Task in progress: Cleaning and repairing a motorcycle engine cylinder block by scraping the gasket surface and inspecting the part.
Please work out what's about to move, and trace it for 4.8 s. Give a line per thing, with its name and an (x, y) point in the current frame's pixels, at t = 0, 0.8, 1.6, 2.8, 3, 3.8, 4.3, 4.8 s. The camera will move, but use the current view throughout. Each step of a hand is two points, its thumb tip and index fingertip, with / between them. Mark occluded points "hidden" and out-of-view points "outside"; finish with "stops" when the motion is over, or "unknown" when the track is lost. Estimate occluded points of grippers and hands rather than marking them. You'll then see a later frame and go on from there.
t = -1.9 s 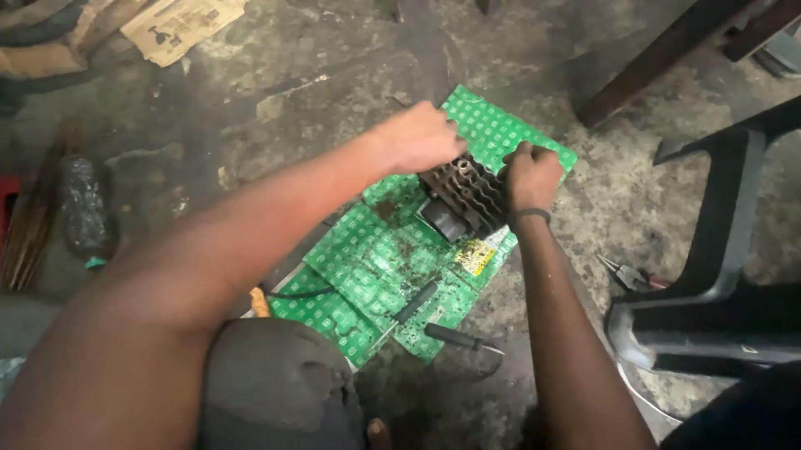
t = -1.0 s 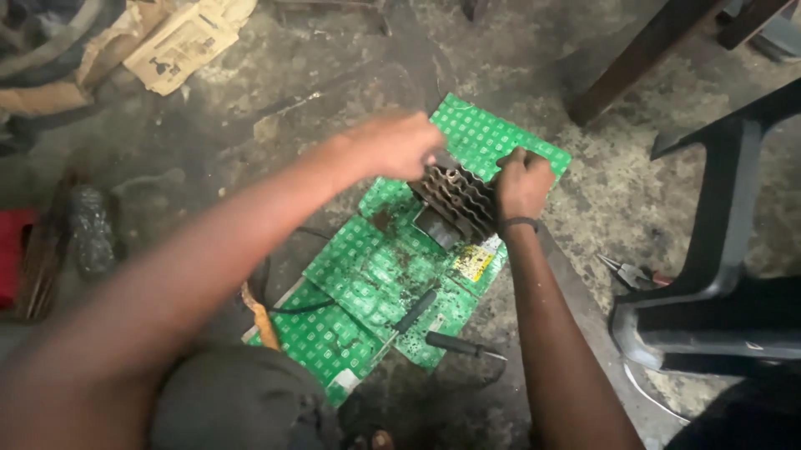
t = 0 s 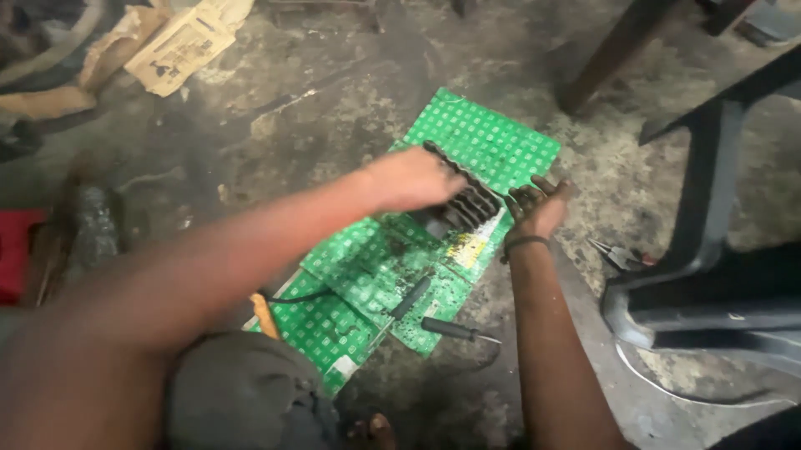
finned engine cylinder block: (461, 200) (453, 195) (431, 197) (397, 194) (399, 199) (377, 178) (382, 164) (435, 191)
left hand: (436, 189)/(443, 182) (415, 206)/(416, 196) (370, 208)/(373, 193) (435, 236)/(443, 189) (420, 212)/(431, 166) (396, 184)/(416, 129) (399, 160)/(408, 96) (503, 167)/(476, 122)
right hand: (569, 182)/(534, 179) (516, 163)/(470, 187) (497, 146)/(469, 178) (360, 258)/(339, 255) (361, 258)/(344, 257) (372, 259)/(360, 257) (421, 208)/(374, 189) (469, 216)/(441, 172)

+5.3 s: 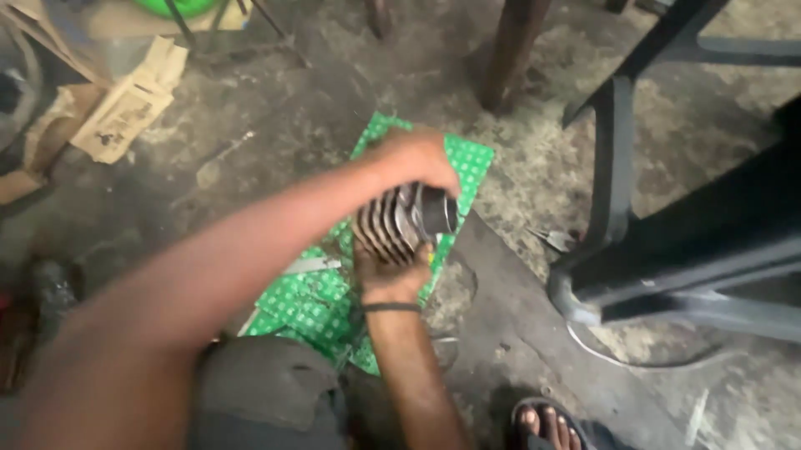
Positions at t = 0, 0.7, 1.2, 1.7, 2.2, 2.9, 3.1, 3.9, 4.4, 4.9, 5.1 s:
finned engine cylinder block: (403, 219) (394, 223) (399, 188) (428, 236) (425, 239) stops
flat steel scraper blade: (313, 265) (313, 265) (313, 265) (325, 252) (334, 242) (368, 221) (361, 221) hidden hidden (362, 218) (364, 214)
left hand: (449, 191)/(431, 161) (412, 193)/(407, 185) (352, 202)/(355, 158) (334, 271)/(339, 258) (339, 263)/(342, 259) (350, 235)/(374, 218) (335, 232)/(363, 209) (324, 225)/(323, 225) (349, 239)/(362, 222) (352, 232)/(357, 217) (353, 235)/(365, 210)
right hand: (432, 244)/(402, 202) (429, 242)/(406, 225) (434, 186)/(444, 174) (490, 211)/(469, 222) (487, 213)/(465, 222) (498, 205)/(469, 215) (500, 208)/(471, 217) (471, 205)/(459, 222) (472, 204)/(460, 220) (463, 199)/(452, 213) (462, 203)/(449, 214)

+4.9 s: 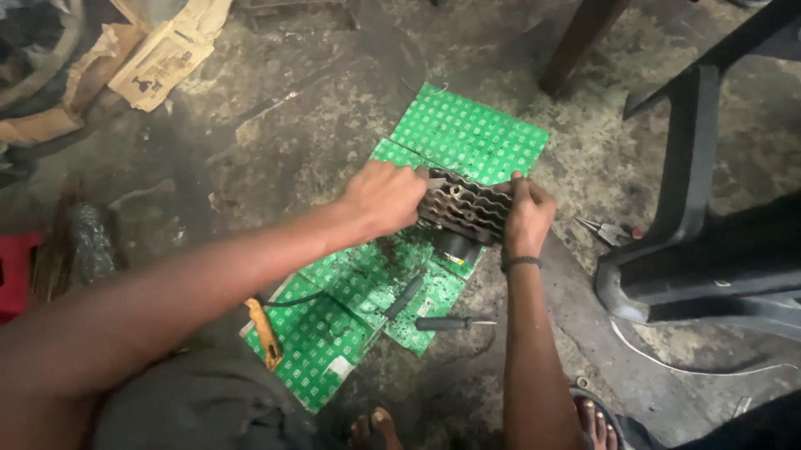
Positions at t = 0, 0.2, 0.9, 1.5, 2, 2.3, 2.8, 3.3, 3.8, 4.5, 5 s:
finned engine cylinder block: (464, 212) (467, 215) (470, 206) (470, 205) (472, 206) (472, 207) (462, 198) (469, 198) (473, 196) stops
flat steel scraper blade: (434, 183) (437, 178) (449, 164) hidden hidden hidden (395, 103) (419, 179) (448, 160) (444, 181) (440, 191)
left hand: (403, 199)/(408, 184) (403, 203)/(415, 178) (422, 181)/(419, 173) (426, 184)/(422, 182) (438, 176)/(435, 176) (433, 179)/(435, 179) (386, 117)/(381, 116) (443, 159)/(442, 170) (455, 166)/(453, 179) (462, 156)/(462, 171) (461, 162)/(460, 171)
right hand: (520, 174)/(503, 188) (518, 178)/(500, 189) (524, 167)/(510, 178) (521, 165)/(507, 177) (517, 167)/(508, 178) (523, 167)/(507, 177) (527, 162)/(519, 183) (525, 158)/(517, 177) (527, 156)/(517, 170) (540, 151)/(541, 162) (535, 153)/(535, 167)

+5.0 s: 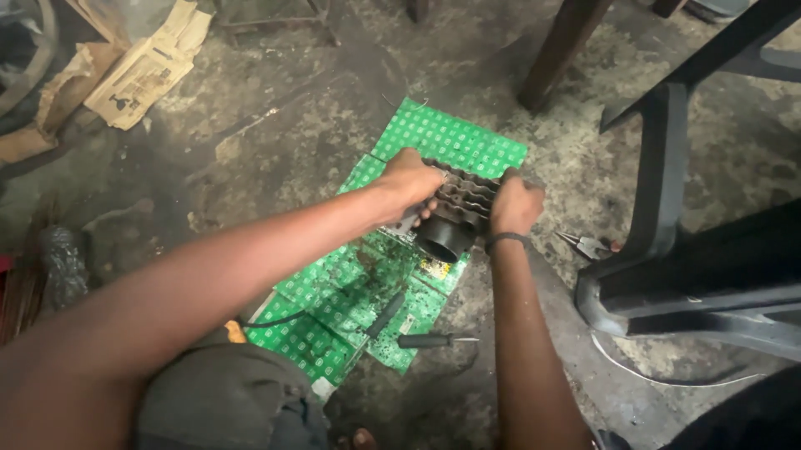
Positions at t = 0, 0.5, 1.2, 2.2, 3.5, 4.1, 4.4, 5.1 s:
finned engine cylinder block: (457, 210) (452, 213) (451, 207) (460, 209) (444, 237) (451, 237) stops
left hand: (438, 181)/(438, 190) (413, 178)/(426, 164) (362, 151)/(362, 144) (406, 186)/(420, 170) (392, 236)/(404, 225) (419, 242)/(436, 231) (420, 239)/(431, 233) (416, 238)/(419, 224)
right hand: (512, 170)/(513, 183) (508, 172)/(502, 191) (515, 172)/(512, 183) (521, 172)/(510, 178) (489, 201)/(475, 208) (492, 202)/(478, 208) (492, 202)/(479, 209) (499, 198)/(483, 206)

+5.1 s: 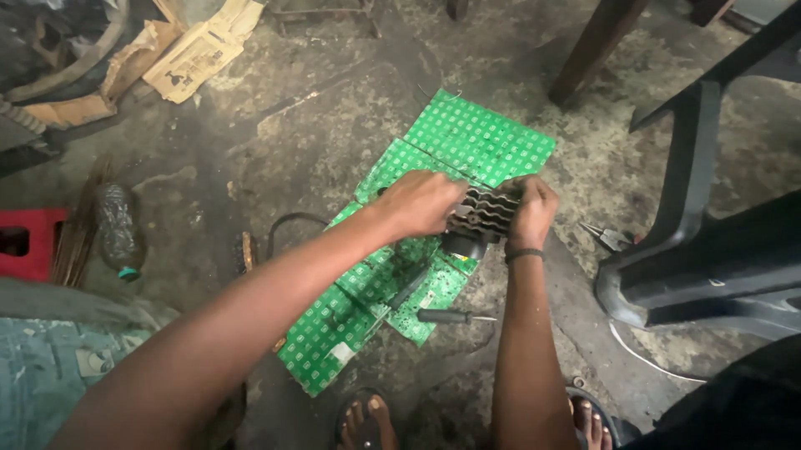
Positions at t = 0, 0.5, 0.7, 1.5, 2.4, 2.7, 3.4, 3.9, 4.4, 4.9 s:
finned engine cylinder block: (478, 219) (477, 218) (480, 218) (476, 217) (474, 209) (477, 209) (475, 209) (476, 207) (468, 205) (475, 210)
flat steel scraper blade: hidden hidden hidden hidden (428, 150) (438, 161) (455, 164) hidden hidden hidden
left hand: (444, 213)/(447, 199) (441, 202)/(450, 190) (449, 209)/(452, 195) (440, 193)/(445, 188) (410, 144)/(401, 120) (422, 155)/(430, 143) (421, 150)/(421, 144) (388, 129)/(393, 163) (369, 121)/(390, 158) (383, 133)/(405, 162)

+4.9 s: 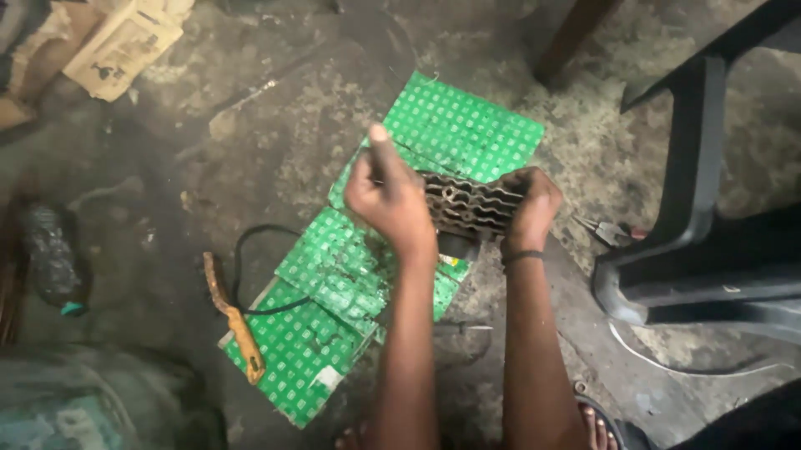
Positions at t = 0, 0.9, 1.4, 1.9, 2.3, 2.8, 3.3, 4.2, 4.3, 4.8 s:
finned engine cylinder block: (468, 210) (474, 209) (482, 212) (491, 201) (501, 201) (486, 201) (485, 201) (461, 192) (458, 191) (479, 200)
left hand: (365, 135)/(393, 169) (426, 124)/(444, 176) (452, 119)/(443, 178) (461, 129)/(457, 183) (486, 152)/(475, 189) (457, 142)/(450, 190) (453, 131)/(449, 188) (459, 174)/(468, 208) (484, 181)/(495, 205) (403, 154)/(431, 197)
right hand: (532, 170)/(511, 178) (527, 168)/(509, 173) (529, 166)/(511, 170) (527, 160)/(507, 167) (530, 165)/(511, 172) (534, 165)/(513, 172) (534, 167)/(513, 174) (530, 163)/(512, 170) (531, 163)/(510, 173) (534, 153)/(515, 162)

